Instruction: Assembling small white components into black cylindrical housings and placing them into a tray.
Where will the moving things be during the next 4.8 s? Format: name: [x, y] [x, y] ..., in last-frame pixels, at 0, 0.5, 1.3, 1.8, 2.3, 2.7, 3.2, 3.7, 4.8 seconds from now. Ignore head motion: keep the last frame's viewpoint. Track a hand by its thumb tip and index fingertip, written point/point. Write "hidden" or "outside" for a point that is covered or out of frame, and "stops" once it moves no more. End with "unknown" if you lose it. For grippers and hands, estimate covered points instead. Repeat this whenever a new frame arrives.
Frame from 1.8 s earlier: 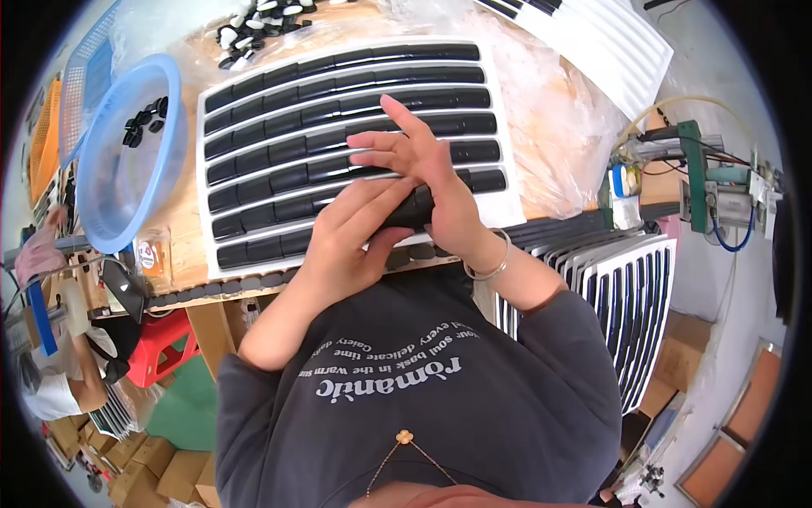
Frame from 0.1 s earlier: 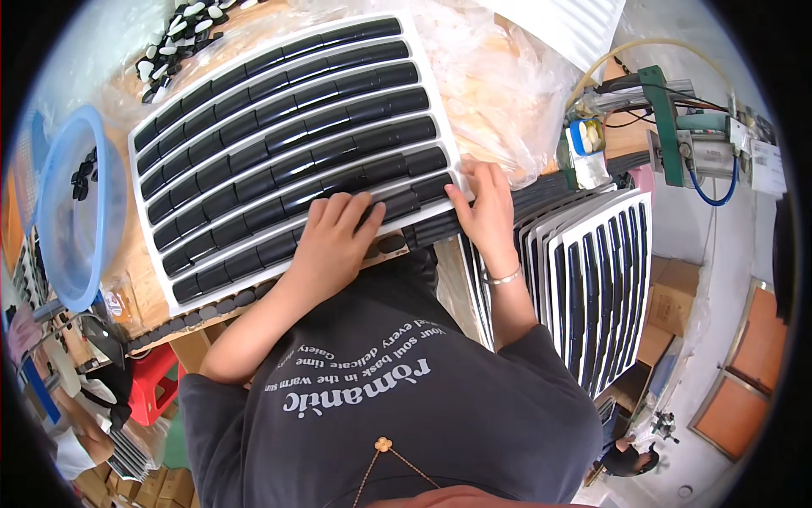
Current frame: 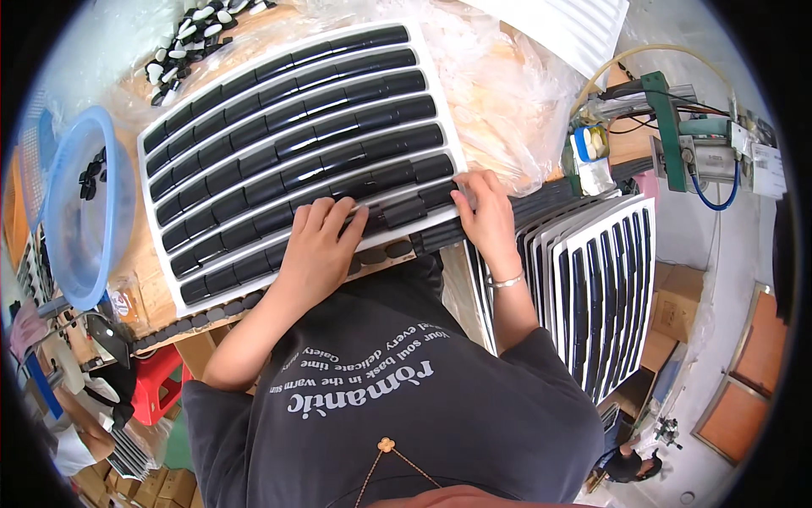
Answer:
clear plastic bag: [108, 57] [108, 57] outside outside [198, 10] [223, 14] stops
left hand: [349, 240]/[365, 212] [289, 245]/[294, 215] [266, 6]/outside outside [219, 9]/[213, 3] outside outside/[188, 4] outside outside
right hand: [455, 195]/[462, 181] [431, 172]/[435, 156] outside outside outside outside outside outside outside

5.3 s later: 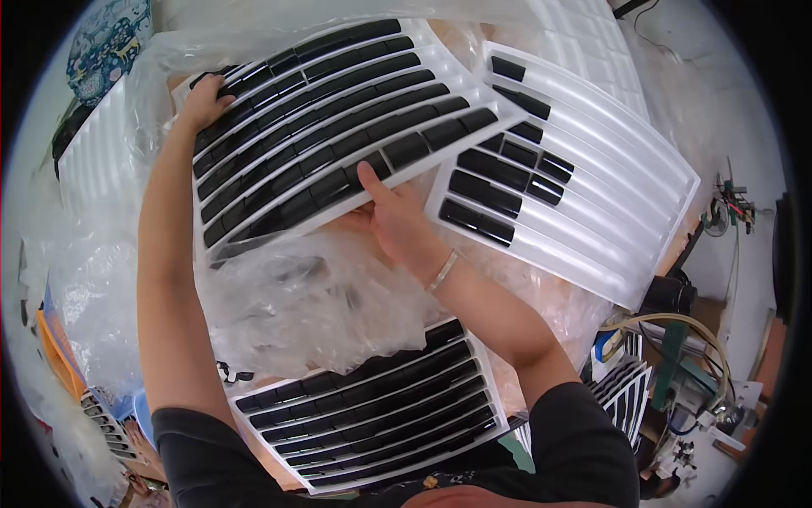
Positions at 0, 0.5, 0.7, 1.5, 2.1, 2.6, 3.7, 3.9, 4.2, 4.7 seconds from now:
white tray of black housings: [343, 127] [342, 82] [392, 96] [581, 378] [444, 371] [438, 363] [438, 359] [442, 362] [431, 379] [372, 378]
clear plastic bag: [279, 305] [279, 305] [279, 305] [279, 305] [279, 305] [207, 435] [175, 334] stops
left hand: [231, 98]/[224, 83] [186, 24]/[178, 4] outside [554, 185]/outside [390, 319]/[394, 293] [313, 476]/[289, 422] [394, 323]/[397, 293] [403, 320]/[399, 292] [379, 354]/[372, 328] [277, 368]/[263, 346]
right hand: [365, 165]/[350, 158] [422, 153]/[383, 138] [594, 322]/[535, 255] outside/[593, 499] [452, 451]/[445, 440] [467, 430]/[457, 420] [468, 432]/[460, 421] [473, 437]/[466, 424] [471, 452]/[464, 438] [409, 455]/[401, 443]

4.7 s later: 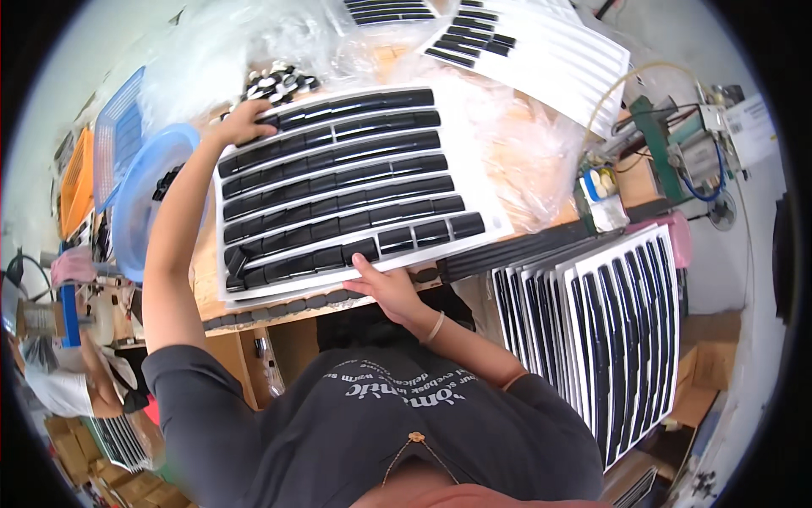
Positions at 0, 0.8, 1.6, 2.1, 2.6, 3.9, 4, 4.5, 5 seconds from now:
white tray of black housings: [345, 187] [337, 195] [349, 209] stops
clear plastic bag: [235, 44] [235, 44] [235, 44] [235, 44] [235, 44] [260, 43] [257, 41] [258, 38] [229, 57]
black housing: [236, 263] [236, 263] [236, 263] [241, 273] [225, 235] [499, 60] [495, 62] [486, 60] [486, 60]
white insert with black cap: hidden hidden hidden [287, 77] [254, 221] hidden hidden hidden hidden
left hand: [272, 131]/[271, 115] [216, 257]/[215, 263] [239, 285]/[241, 284] [268, 298]/[252, 271] [255, 249]/[231, 227] [251, 69]/[251, 27] [246, 79]/[245, 39] [272, 57]/[278, 58] [223, 85]/[228, 69]
right hand: [357, 258]/[353, 249] [456, 153]/[462, 148] [295, 114]/[290, 108] [280, 84]/[283, 71] [258, 233]/[245, 214] [507, 58]/[518, 62] [503, 60]/[512, 66] [309, 97]/[291, 76] [328, 77]/[319, 70]

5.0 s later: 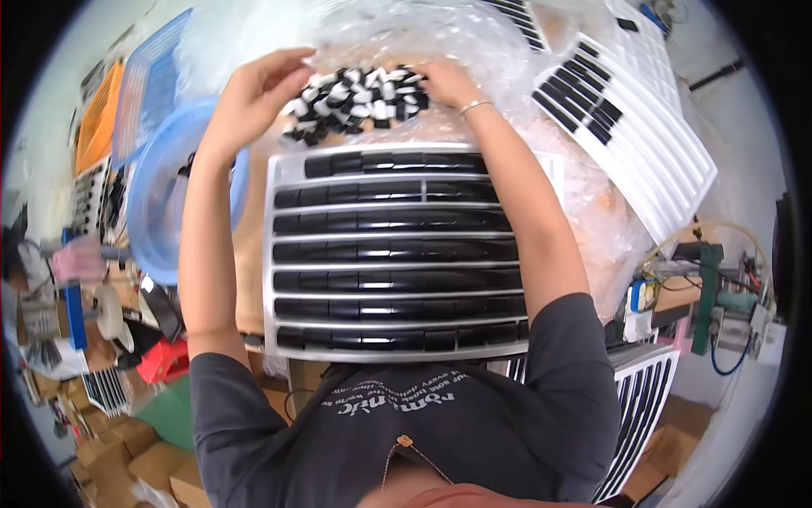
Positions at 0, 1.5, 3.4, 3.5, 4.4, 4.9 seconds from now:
black housing: [285, 226] hidden [287, 225] [288, 226] [306, 259] [340, 283]
left hand: [304, 77]/[314, 54] [311, 212]/[296, 184] [280, 238]/[299, 217] [280, 237]/[301, 216] [324, 265]/[314, 235] [362, 280]/[357, 245]
right hand: [423, 84]/[414, 72] [319, 196]/[324, 179] [420, 98]/[417, 88] [417, 99]/[413, 91] [312, 220]/[288, 198] [340, 259]/[290, 193]

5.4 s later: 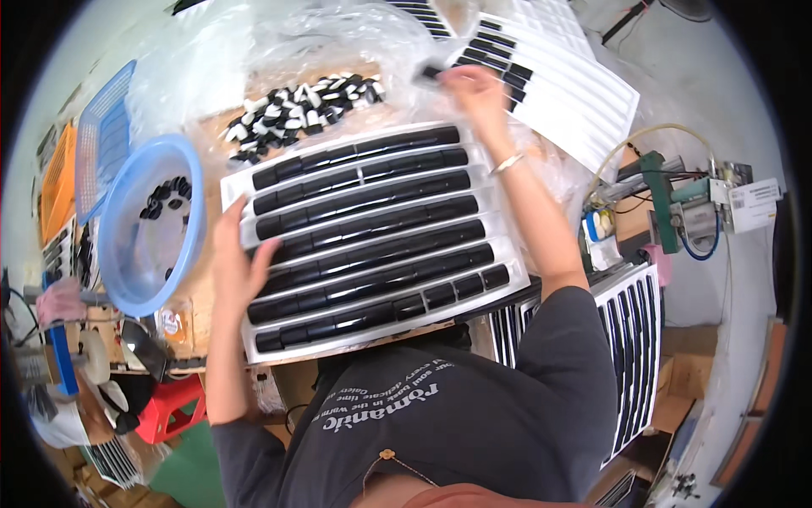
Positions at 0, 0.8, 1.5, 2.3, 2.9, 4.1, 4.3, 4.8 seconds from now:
black housing: hidden [252, 261] [246, 258] [240, 255] [258, 269] [541, 49] [534, 49] [494, 39]
white insert with black cap: hidden hidden [313, 121] [293, 219] [290, 240] hidden hidden hidden
left hand: [270, 238]/[244, 198] [238, 286]/[254, 263] [243, 277]/[261, 260] [260, 259]/[245, 233] [292, 269]/[273, 239] [261, 315]/[265, 302] [255, 324]/[269, 300] [259, 310]/[277, 292]
right hand: [441, 79]/[445, 74] [512, 38]/[524, 36] [328, 128]/[328, 127] [314, 207]/[304, 206] [297, 230]/[277, 226] [545, 48]/[554, 49] [540, 51]/[549, 56] [392, 84]/[384, 81]

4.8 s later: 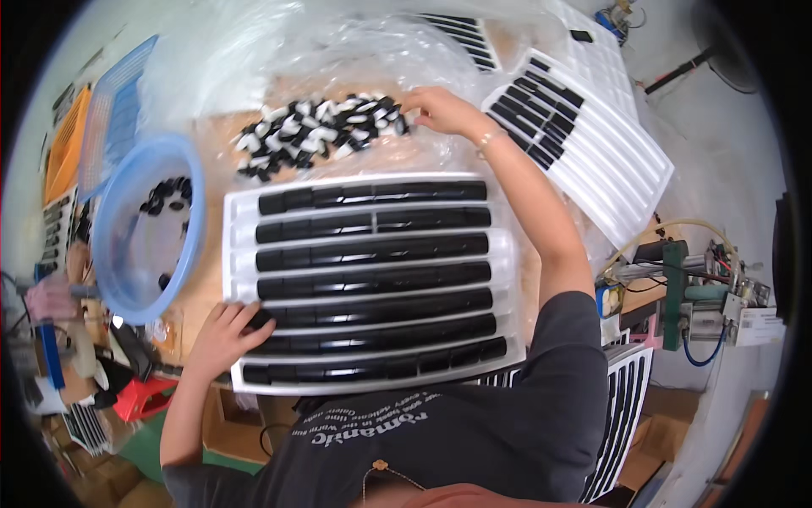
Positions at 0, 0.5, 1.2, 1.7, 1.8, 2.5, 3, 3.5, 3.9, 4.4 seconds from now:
black housing: [258, 317] [248, 314] [250, 317] [237, 318] [245, 327] [280, 346] [529, 80] [569, 75] [564, 88] [564, 88]
black housing: [260, 345] [260, 345] [260, 345] [260, 345] [260, 345] [260, 345] [260, 345] [259, 355] [264, 351] [230, 344]
white insert with black cap: hidden [385, 102] [293, 299] [264, 302] [268, 308] hidden hidden hidden hidden hidden
left hand: [249, 337]/[269, 324] [246, 327]/[259, 310] [246, 326]/[261, 316] [254, 324]/[243, 296] [257, 331]/[245, 305] [296, 344]/[282, 325] [261, 331]/[260, 315] [249, 378]/[270, 367] [252, 372]/[272, 364] [234, 361]/[238, 347]
right hand: [424, 113]/[415, 107] [380, 112]/[377, 100] [301, 297]/[297, 288] [275, 306]/[276, 294] [269, 313]/[273, 303] [283, 273]/[255, 281] [529, 93]/[543, 87] [574, 76]/[583, 81] [514, 39]/[514, 32] [397, 125]/[411, 115]

